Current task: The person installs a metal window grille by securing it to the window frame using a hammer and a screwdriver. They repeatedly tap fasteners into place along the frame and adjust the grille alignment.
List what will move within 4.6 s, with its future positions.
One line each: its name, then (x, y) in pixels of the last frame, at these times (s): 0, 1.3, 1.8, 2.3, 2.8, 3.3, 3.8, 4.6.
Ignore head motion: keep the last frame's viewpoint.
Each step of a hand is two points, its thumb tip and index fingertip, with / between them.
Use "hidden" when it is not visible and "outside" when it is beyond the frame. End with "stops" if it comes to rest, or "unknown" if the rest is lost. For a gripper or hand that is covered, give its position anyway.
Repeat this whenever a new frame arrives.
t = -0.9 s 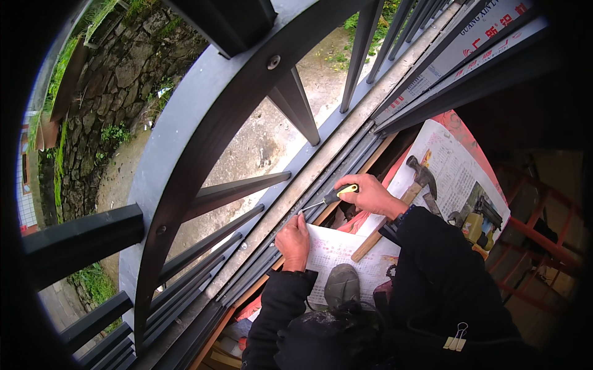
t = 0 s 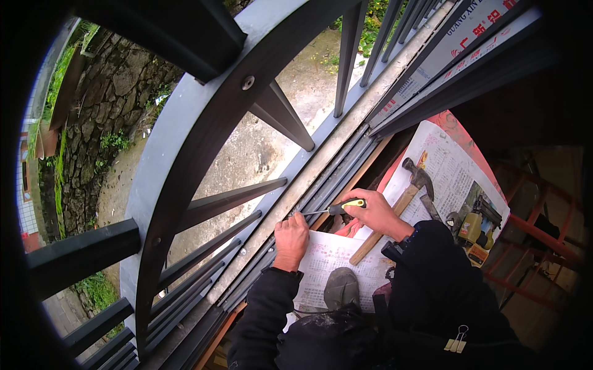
black and yellow screwdriver: (337, 209) (317, 188) (320, 186) (316, 191) (317, 209) (320, 185) (308, 218) (308, 200)
right hand: (346, 208)/(343, 202) (326, 182)/(323, 175) (326, 178)/(324, 177) (324, 188)/(320, 183) (326, 213)/(323, 203) (326, 181)/(324, 175) (315, 225)/(311, 215) (314, 203)/(312, 194)

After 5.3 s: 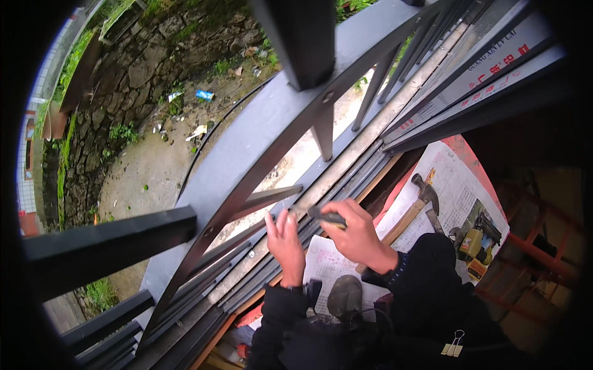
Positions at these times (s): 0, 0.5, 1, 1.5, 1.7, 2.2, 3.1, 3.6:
black and yellow screwdriver: (317, 214) (340, 225) (326, 228) (312, 242) (308, 242) (304, 248) (312, 246) (339, 237)
left hand: (287, 217)/(272, 209) (277, 261)/(277, 262) (282, 250)/(280, 259) (282, 251)/(278, 259) (282, 251)/(277, 258) (279, 253)/(276, 255) (281, 250)/(278, 253) (281, 251)/(282, 255)
right hand: (327, 220)/(328, 208) (350, 231)/(352, 219) (333, 229)/(333, 218) (316, 243)/(319, 232) (311, 245)/(315, 235) (308, 251)/(310, 241) (319, 249)/(319, 239) (347, 240)/(348, 230)

